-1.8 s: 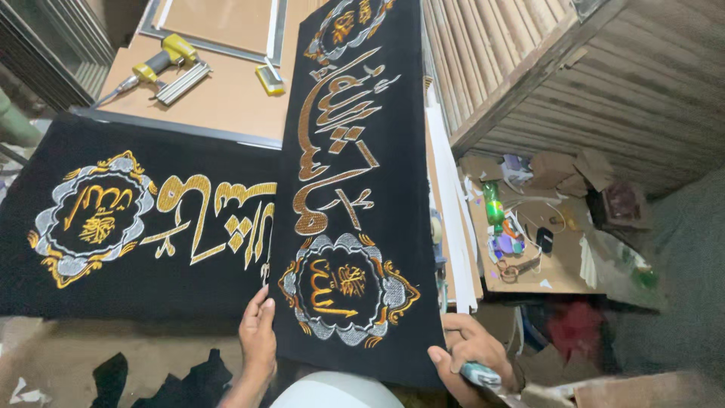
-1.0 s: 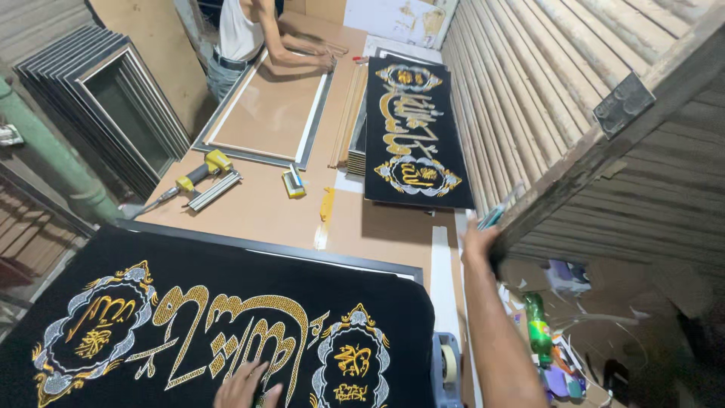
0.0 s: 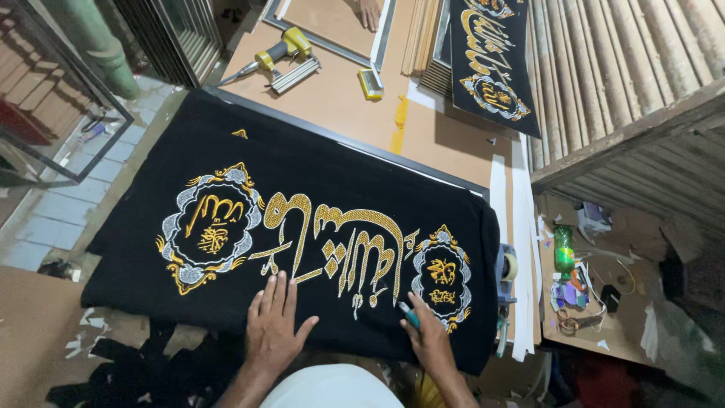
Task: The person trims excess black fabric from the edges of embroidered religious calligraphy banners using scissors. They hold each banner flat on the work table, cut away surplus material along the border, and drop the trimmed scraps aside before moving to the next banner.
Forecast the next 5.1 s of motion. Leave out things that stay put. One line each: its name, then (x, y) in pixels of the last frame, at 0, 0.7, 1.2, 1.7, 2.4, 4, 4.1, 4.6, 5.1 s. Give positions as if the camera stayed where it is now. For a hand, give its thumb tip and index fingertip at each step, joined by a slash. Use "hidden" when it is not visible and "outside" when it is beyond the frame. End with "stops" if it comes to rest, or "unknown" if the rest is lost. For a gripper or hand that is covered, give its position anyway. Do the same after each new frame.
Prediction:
black embroidered calligraphy banner: (317, 244) (325, 248) (335, 265) (315, 260) (302, 262) (359, 287) stops
teal utility knife: (409, 314) (495, 336) (467, 337) (118, 293) (118, 310) (516, 381) (492, 379) (395, 385) (384, 381)
black fabric strip: hidden hidden hidden hidden hidden hidden outside (395, 402) (388, 404)
left hand: (314, 316)/(290, 279) (115, 296)/(108, 280) (117, 299)/(122, 300) (102, 289)/(111, 290) (79, 300)/(78, 298) unknown
right hand: (403, 322)/(411, 292) (479, 329)/(495, 334) (458, 342)/(474, 340) (151, 307)/(124, 280) (122, 314)/(106, 297) (522, 405)/(521, 376) (502, 405)/(498, 371) (418, 396)/(394, 382) (405, 386)/(377, 372)

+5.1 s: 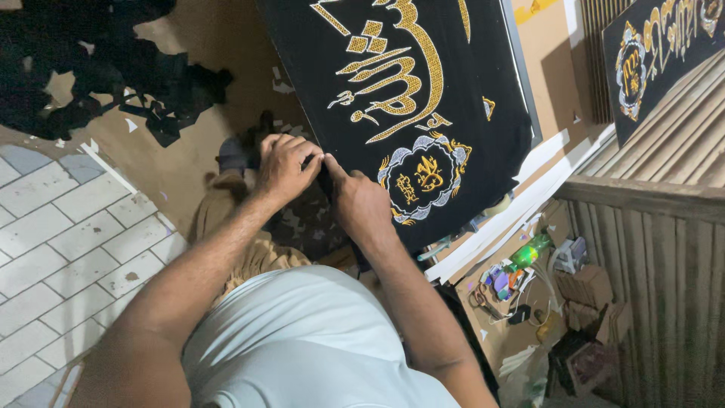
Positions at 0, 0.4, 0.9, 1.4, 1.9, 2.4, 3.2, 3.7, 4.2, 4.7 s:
black embroidered calligraphy banner: (379, 57) (379, 57) (379, 57) (379, 57) (379, 57) (379, 57) (478, 45) (443, 51) (424, 29) (424, 36)
teal utility knife: (330, 170) (401, 296) (419, 293) (388, 273) (373, 262) (425, 332) (481, 311) (308, 85) (232, 33) (228, 32)
black fabric strip: (317, 187) (280, 207) (290, 229) (288, 241) (289, 230) hidden hidden hidden hidden hidden
left hand: (327, 152)/(323, 152) (303, 155)/(298, 156) (391, 258)/(383, 253) (376, 249)/(371, 251) (369, 248)/(366, 247) (361, 186)/(347, 167) (344, 47)/(351, 46) (240, 7)/(242, 16) outside outside
right hand: (343, 192)/(330, 156) (401, 316)/(401, 285) (414, 316)/(426, 289) (388, 296)/(388, 266) (380, 284)/(372, 255) (419, 343)/(430, 318) (465, 314)/(495, 308) (301, 119)/(319, 77) (245, 79)/(225, 22) (238, 57)/(221, 12)

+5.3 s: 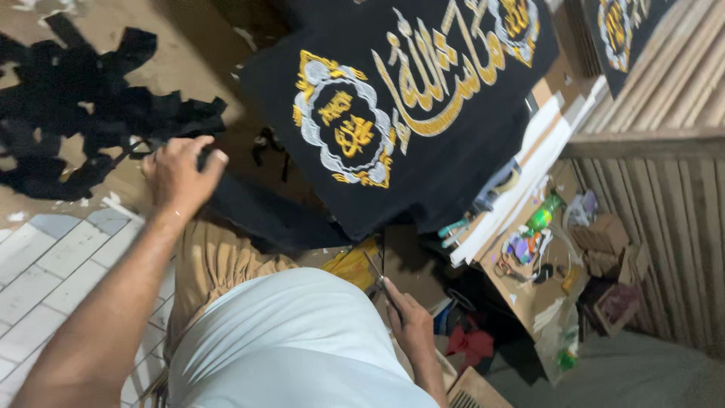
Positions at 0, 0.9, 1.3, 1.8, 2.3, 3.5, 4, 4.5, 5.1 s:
black embroidered calligraphy banner: (431, 68) (318, 51) (292, 11) (359, 62) (357, 41) (368, 85) (368, 85) (368, 85) (439, 61)
teal utility knife: (384, 283) (392, 206) (386, 124) outside outside (208, 2) (374, 215) (450, 306) (491, 323)
left hand: (233, 149)/(213, 132) (102, 60)/(76, 75) outside outside outside outside unknown
right hand: (390, 306)/(386, 279) (388, 216)/(400, 208) (378, 130)/(400, 117) outside outside (240, 33)/outside (391, 237)/(372, 207) (444, 322)/(453, 305) (476, 324)/(497, 319)

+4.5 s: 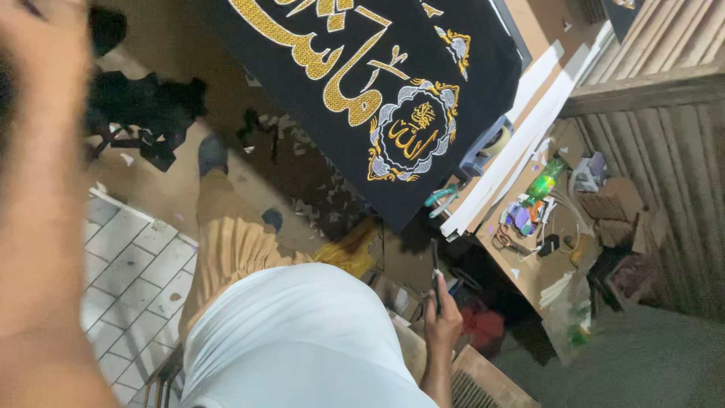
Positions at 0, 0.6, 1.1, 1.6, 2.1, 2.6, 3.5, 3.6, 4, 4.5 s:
black embroidered calligraphy banner: (340, 45) outside outside outside outside outside outside outside outside outside
teal utility knife: (436, 278) (477, 292) (367, 132) outside (146, 3) (362, 235) (439, 182) (492, 204) outside (474, 11)
black fabric strip: hidden hidden hidden hidden (140, 52) (123, 76) hidden hidden hidden hidden
right hand: (430, 295)/(439, 276) (460, 293)/(483, 287) (357, 149)/(376, 122) (186, 49)/outside (172, 25)/outside (352, 241)/(336, 209) (416, 157)/(428, 177) (476, 158)/(488, 174) outside (472, 33)/(485, 15)

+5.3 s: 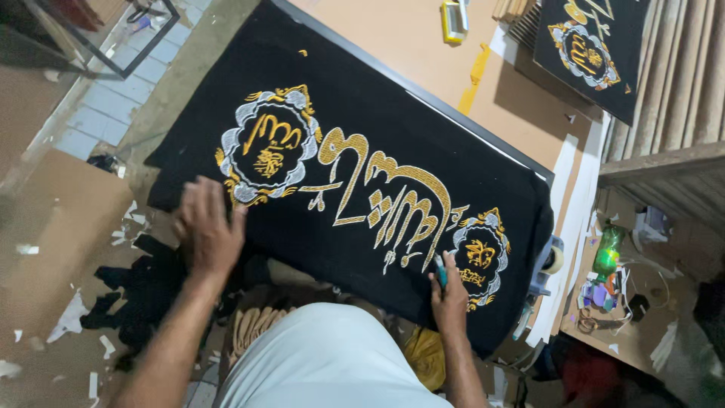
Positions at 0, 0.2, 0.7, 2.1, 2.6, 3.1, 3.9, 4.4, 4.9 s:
black embroidered calligraphy banner: (368, 193) (372, 196) (365, 214) (385, 201) stops
teal utility knife: (441, 272) (444, 273) (280, 220) (208, 248) (349, 297) (454, 340) (323, 293) (371, 313) (542, 392)
black fabric strip: hidden hidden hidden (164, 246) hidden hidden (340, 324) (334, 317) (389, 353)
left hand: (247, 211)/(226, 190) (168, 181)/(164, 176) (163, 207)/(171, 205) (123, 231)/(126, 231) unknown
right hand: (433, 276)/(447, 253) (435, 277)/(449, 255) (285, 241)/(289, 221) (235, 251)/(202, 241) (379, 313)/(348, 295) (462, 360)/(459, 331) (340, 304)/(317, 288) (395, 324)/(365, 311) (558, 407)/(539, 385)

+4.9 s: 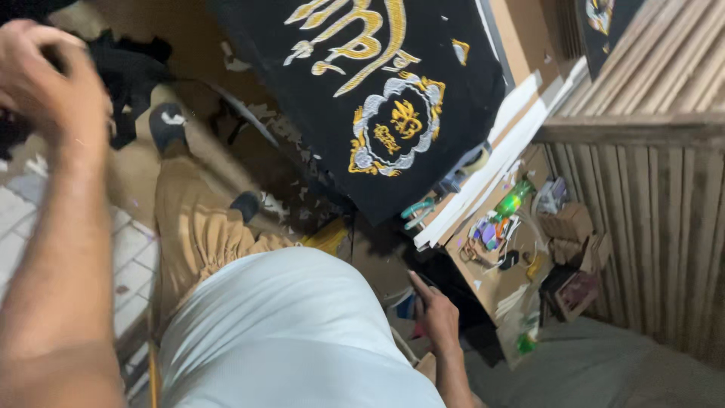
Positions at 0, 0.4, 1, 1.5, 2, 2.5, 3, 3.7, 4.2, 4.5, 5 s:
black embroidered calligraphy banner: (346, 34) (338, 11) (369, 3) outside outside (375, 1) (375, 1) (256, 33) (291, 9) (312, 2) outside
teal utility knife: (412, 278) (437, 276) (413, 231) (139, 6) (119, 34) (123, 32) (344, 264) (348, 170) (351, 95) outside outside
black fabric strip: (271, 136) (307, 197) hidden hidden hidden hidden hidden hidden hidden hidden hidden
black fabric strip: hidden hidden hidden hidden (117, 86) (141, 112) (154, 181) hidden hidden hidden hidden
right hand: (420, 295)/(412, 270) (433, 290)/(448, 277) (402, 240)/(427, 225) (173, 61)/outside (156, 77)/(112, 24) (153, 66)/(121, 27) (352, 277)/(338, 251) (345, 179)/(355, 170) (342, 101)/(364, 92) outside outside

